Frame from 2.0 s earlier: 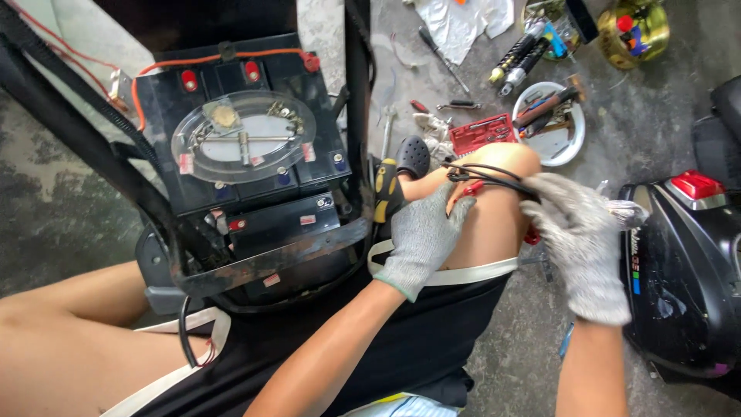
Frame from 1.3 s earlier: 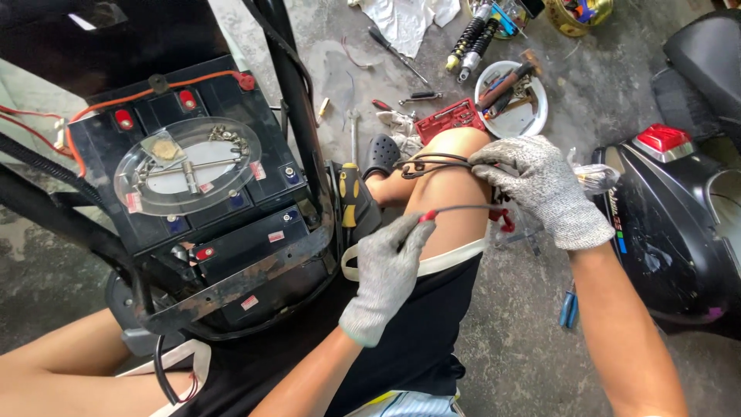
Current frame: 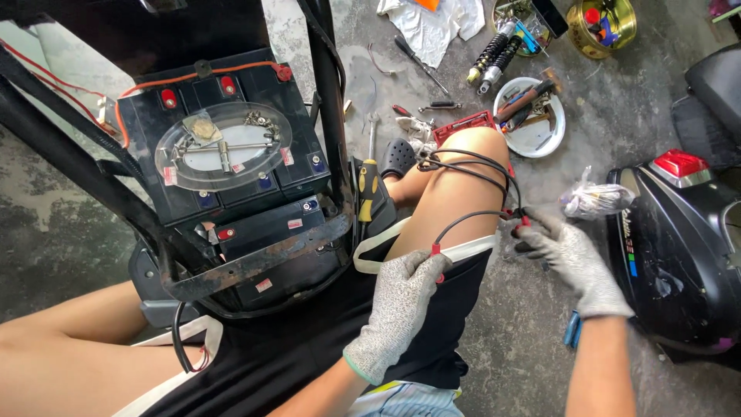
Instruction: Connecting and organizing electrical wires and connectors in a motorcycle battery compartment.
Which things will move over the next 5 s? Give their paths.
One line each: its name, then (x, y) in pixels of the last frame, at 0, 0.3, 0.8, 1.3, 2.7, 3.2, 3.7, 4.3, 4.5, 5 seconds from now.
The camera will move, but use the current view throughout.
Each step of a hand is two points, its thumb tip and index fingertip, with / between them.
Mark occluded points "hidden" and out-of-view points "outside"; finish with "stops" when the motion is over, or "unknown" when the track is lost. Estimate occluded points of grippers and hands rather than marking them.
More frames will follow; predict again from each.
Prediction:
short black cable with red terminal cap: (465, 217) (477, 243) (330, 299) (253, 307) (262, 330) (261, 337) (244, 325) (275, 321) stops
bunch of black cables with red caps: (484, 166) (481, 168) (447, 166) stops
left hand: (443, 260)/(450, 271) (448, 275)/(444, 283) (273, 363)/(290, 369) (220, 389)/(245, 388) (229, 127)/(239, 126) (239, 142)/(249, 138) (252, 166)/(253, 158) (272, 229)/(275, 218) (268, 229)/(271, 213) (267, 234)/(273, 217)
right hand: (526, 225)/(530, 208) (535, 220)/(542, 206) (519, 223)/(516, 229) (306, 289)/(290, 292) (310, 270)/(309, 258) (309, 279)/(307, 264) (296, 266)/(300, 242) (304, 275)/(296, 264) (309, 283)/(299, 270) (302, 282)/(295, 271)

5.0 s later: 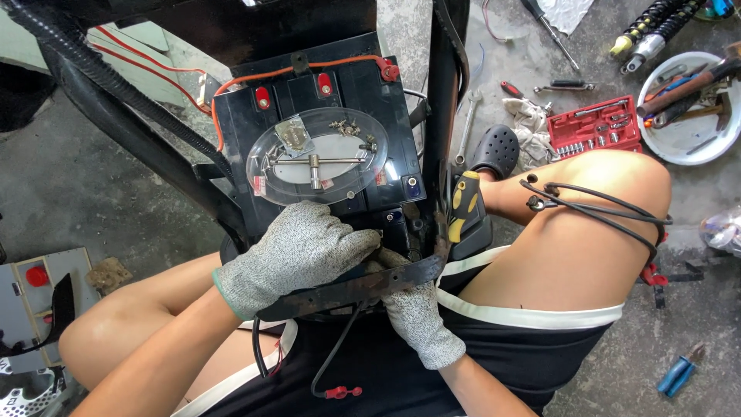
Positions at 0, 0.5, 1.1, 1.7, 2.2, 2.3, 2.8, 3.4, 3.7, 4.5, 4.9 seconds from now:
short black cable with red terminal cap: (351, 321) (349, 321) (346, 321) (342, 321) (345, 321) (346, 321) (328, 330) (319, 343) (324, 355) (324, 357) (316, 339)
left hand: (362, 256)/(371, 236) (371, 250)/(371, 239) (362, 252)/(366, 247) (371, 250)/(364, 232) (318, 275)/(344, 232) (314, 278)/(349, 236) (337, 270)/(356, 230) (344, 263)/(339, 243) (357, 275)/(343, 250) (364, 276)/(352, 241) (364, 258)/(361, 243)
right hand: (383, 283)/(377, 269) (378, 285)/(372, 264) (377, 287)/(372, 264) (378, 287)/(374, 262) (385, 284)/(376, 264) (385, 283)/(375, 261) (388, 270)/(380, 252) (392, 260)/(386, 243) (402, 256)/(394, 247) (396, 270)/(393, 256) (382, 262)/(377, 246)

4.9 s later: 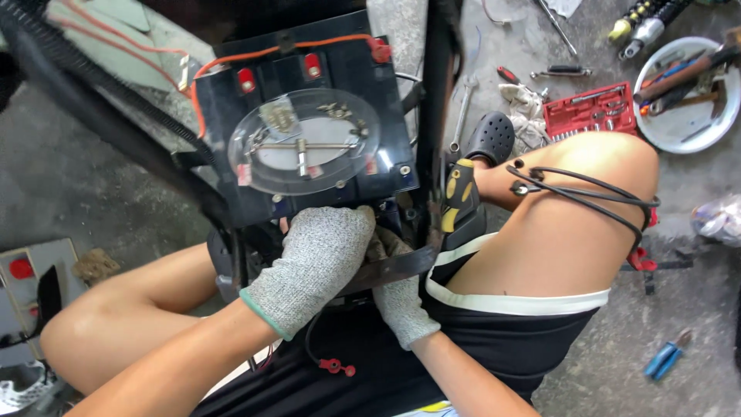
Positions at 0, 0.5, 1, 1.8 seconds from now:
short black cable with red terminal cap: (311, 327) (284, 318) (287, 320) (298, 308)
left hand: (358, 245)/(354, 230) (358, 237)/(358, 227) (358, 240)/(360, 234) (366, 232)/(373, 219)
right hand: (376, 249)/(371, 234) (382, 252)/(365, 242) (389, 244)/(363, 236) (377, 241)/(381, 217)

